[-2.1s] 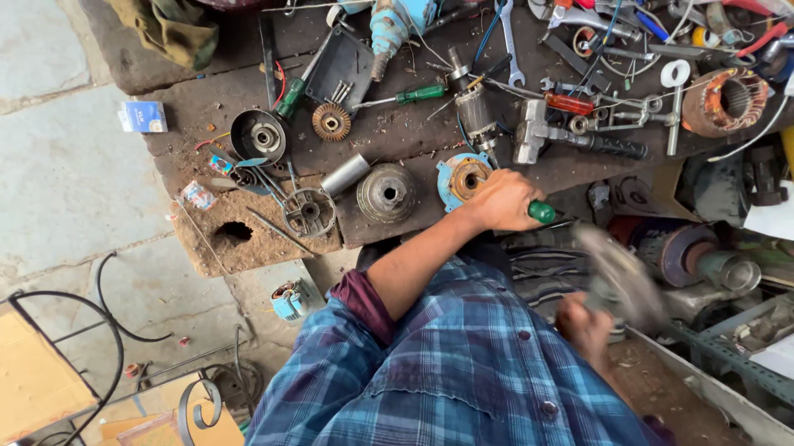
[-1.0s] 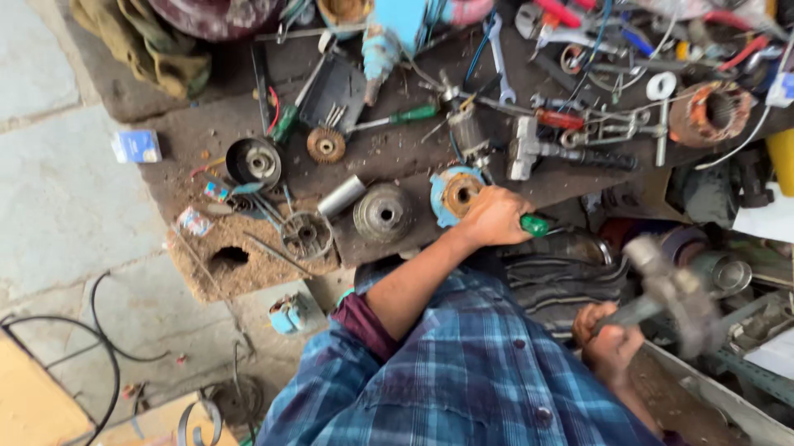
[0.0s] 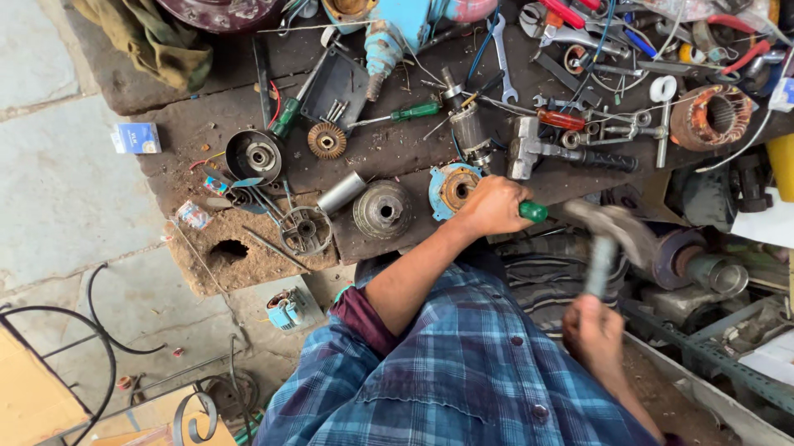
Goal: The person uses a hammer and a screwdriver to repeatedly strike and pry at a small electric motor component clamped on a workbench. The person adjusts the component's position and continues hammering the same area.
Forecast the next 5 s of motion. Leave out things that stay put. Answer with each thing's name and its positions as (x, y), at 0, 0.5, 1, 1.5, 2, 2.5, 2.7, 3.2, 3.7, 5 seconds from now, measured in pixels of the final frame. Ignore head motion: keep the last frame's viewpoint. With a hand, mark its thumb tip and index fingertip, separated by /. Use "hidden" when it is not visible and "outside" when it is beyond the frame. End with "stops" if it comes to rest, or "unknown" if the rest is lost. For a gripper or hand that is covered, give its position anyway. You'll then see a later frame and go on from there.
claw hammer with grey handle: (602, 258) (691, 305) (604, 251) (552, 176) (603, 125) (604, 107) stops
large green-handled screwdriver: (521, 208) (523, 210) (502, 220) (415, 217) (446, 235) (461, 244) (448, 248) (522, 235) (481, 249) (546, 240)
left hand: (532, 218)/(519, 208) (538, 220)/(524, 210) (522, 219)/(510, 215) (478, 218)/(457, 125) (526, 283)/(470, 216) (477, 244)/(455, 222) (452, 250)/(449, 226) (528, 241)/(528, 215) (487, 261)/(482, 240) (547, 242)/(553, 227)
right hand: (588, 302)/(576, 325) (649, 337)/(616, 331) (597, 282)/(583, 305) (576, 205)/(575, 217) (612, 127)/(620, 121) (609, 134)/(617, 108) (629, 140)/(638, 109) (610, 194)/(617, 168) (597, 205)/(611, 178) (654, 177)/(666, 151)

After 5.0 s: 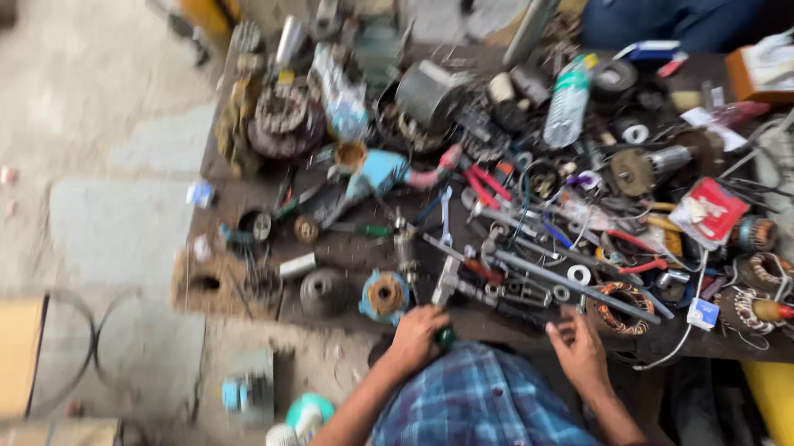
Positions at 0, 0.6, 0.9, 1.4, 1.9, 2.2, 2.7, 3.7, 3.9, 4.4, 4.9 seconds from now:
claw hammer with grey handle: (561, 281) (561, 281) (561, 281) (561, 281) (561, 281) (561, 281) (525, 259) (477, 287) (512, 279) (489, 295) (473, 289)
large green-handled screwdriver: (440, 334) (431, 329) (397, 317) (371, 299) (318, 262) (329, 271) (393, 287) (388, 272) (390, 268) (394, 270) (402, 295)
left hand: (442, 339)/(447, 325) (444, 331)/(437, 326) (417, 322)/(409, 319) (383, 306)/(377, 302) (326, 251)/(330, 269) (342, 264)/(342, 275) (406, 285)/(397, 282) (401, 265)/(389, 266) (406, 267)/(394, 267) (407, 268)/(395, 266) (415, 298)/(408, 289)
right hand: (550, 326)/(563, 309) (483, 284)/(492, 268) (466, 290)/(478, 274) (467, 288)/(479, 269) (461, 291)/(476, 280) (471, 283)/(486, 272) (495, 259)/(513, 261) (431, 295)/(449, 308) (440, 292)/(451, 301) (426, 305)/(453, 316) (435, 293)/(451, 305)

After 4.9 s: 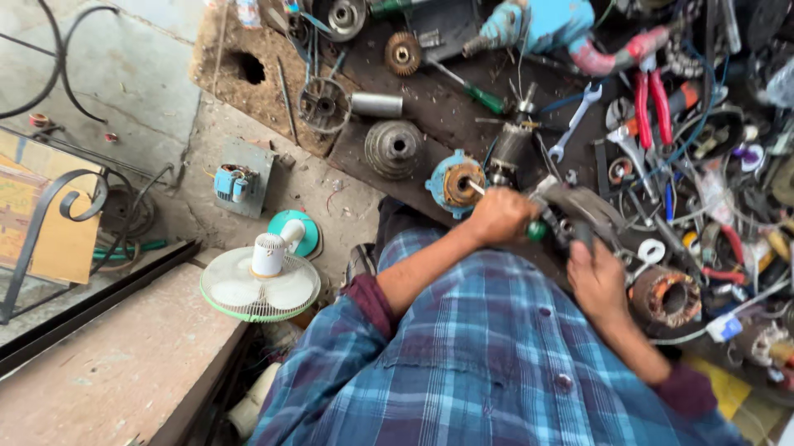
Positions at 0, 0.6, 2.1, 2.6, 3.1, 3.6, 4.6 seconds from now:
claw hammer with grey handle: (583, 235) (576, 311) (558, 286) (517, 274) (536, 220) (556, 256) (557, 245)
large green-handled screwdriver: (515, 217) (447, 206) (473, 139) (497, 140) (510, 193) (511, 195) (518, 129)
blue rusty motor end cover: (459, 183) (460, 167) (468, 168) stops
left hand: (529, 226)/(528, 214) (463, 208)/(466, 193) (497, 141)/(484, 143) (517, 156)/(501, 146) (523, 208)/(524, 196) (521, 205)/(517, 193) (533, 146)/(525, 147)
right hand: (576, 244)/(577, 258) (564, 306)/(578, 299) (547, 291)/(551, 307) (506, 277)/(507, 292) (524, 234)/(515, 254) (537, 261)/(521, 284) (540, 255)/(524, 274)

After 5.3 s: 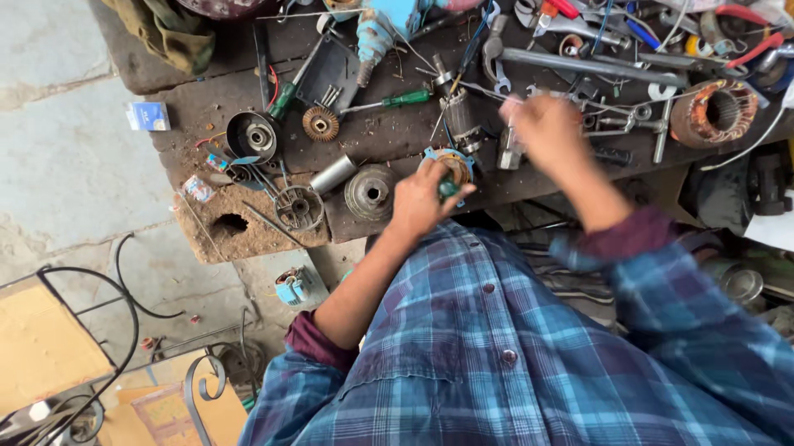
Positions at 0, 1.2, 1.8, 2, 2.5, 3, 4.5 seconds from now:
large green-handled screwdriver: (447, 187) (613, 201) (565, 209) (561, 209) (557, 210) (557, 208) (496, 194)
blue rusty motor end cover: (448, 171) (453, 185) (475, 173) (475, 173) (479, 202) (471, 213) (471, 186)
left hand: (473, 190)/(447, 174) (436, 173)/(449, 162) (424, 165)/(469, 159) (422, 166)/(464, 158) (435, 181)/(477, 178) (429, 189)/(481, 180) (471, 212)/(451, 163)
right hand: (506, 108)/(516, 126) (609, 214)/(626, 186) (566, 230)/(575, 198) (564, 230)/(572, 197) (560, 231)/(568, 198) (560, 229)/(568, 200) (500, 202)/(496, 186)

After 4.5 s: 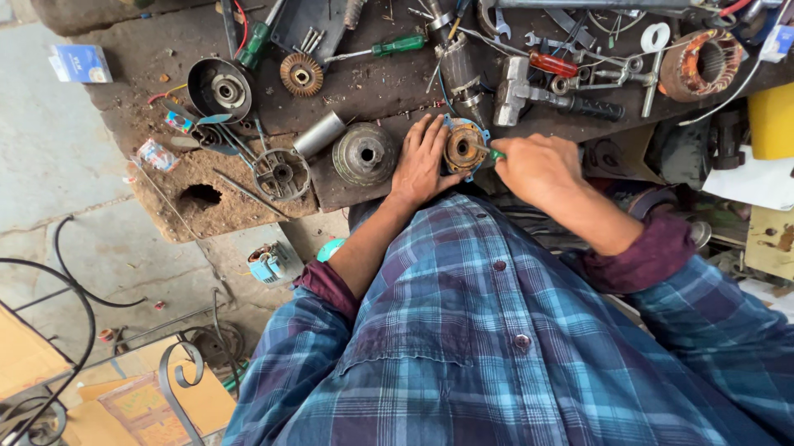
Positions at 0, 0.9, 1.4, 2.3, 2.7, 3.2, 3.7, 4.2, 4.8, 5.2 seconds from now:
large green-handled screwdriver: (496, 154) (502, 138) (509, 155) (481, 145) (485, 154) (504, 139) (499, 140) (494, 141) (484, 150) (477, 157)
blue rusty motor end cover: (463, 147) (467, 147) (462, 151) (468, 149) (469, 148) (469, 147) (449, 159) stops
left hand: (466, 175)/(445, 121) (479, 163)/(453, 120) (476, 159)/(448, 110) (467, 163)/(453, 108) (469, 163)/(453, 109) (475, 168)/(455, 114) (460, 183)/(443, 144) (453, 185)/(469, 118) (449, 181)/(454, 117) (465, 180)/(446, 125)
right hand: (501, 162)/(495, 145) (501, 152)/(498, 138) (501, 162)/(503, 145) (482, 158)/(492, 150) (483, 166)/(491, 155) (500, 149)/(503, 137) (480, 157)/(493, 136) (492, 154)/(493, 136) (483, 166)/(489, 165) (472, 170)/(487, 162)

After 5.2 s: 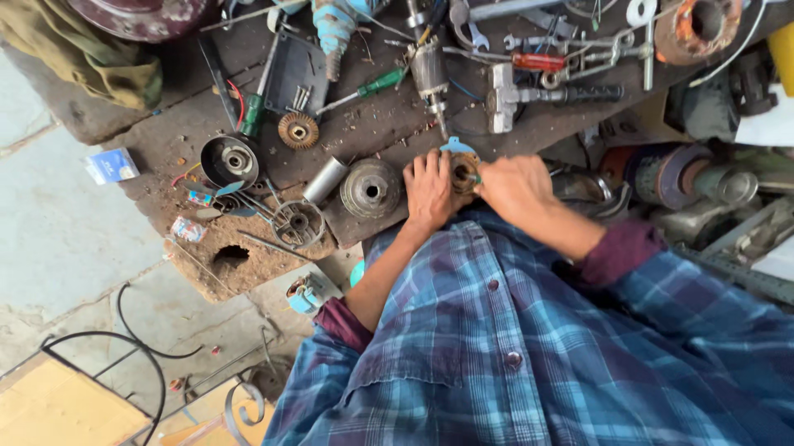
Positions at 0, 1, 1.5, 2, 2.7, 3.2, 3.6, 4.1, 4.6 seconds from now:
claw hammer with grey handle: (502, 9) (502, 9) (502, 9) (502, 9) (552, 18) (500, 41) (632, 72) (566, 169) (557, 215)
large green-handled screwdriver: (478, 178) (614, 122) hidden hidden (559, 141) (523, 162) (492, 171) (472, 180) (487, 154)
blue rusty motor end cover: (459, 172) (434, 144) (428, 161) stops
left hand: (471, 198)/(444, 150) (466, 168)/(432, 132) (329, 197)/(261, 185) (369, 183)/(191, 224) (576, 149)/(558, 133) (539, 156)/(530, 143) (511, 156)/(496, 162) (492, 181)/(477, 168) (502, 169)/(492, 156)
right hand: (474, 191)/(488, 181) (623, 133)/(629, 115) outside outside (558, 19)/outside (531, 45)/(555, 33) (603, 108)/(612, 113) (581, 191)/(591, 212) (551, 245)/(554, 260)

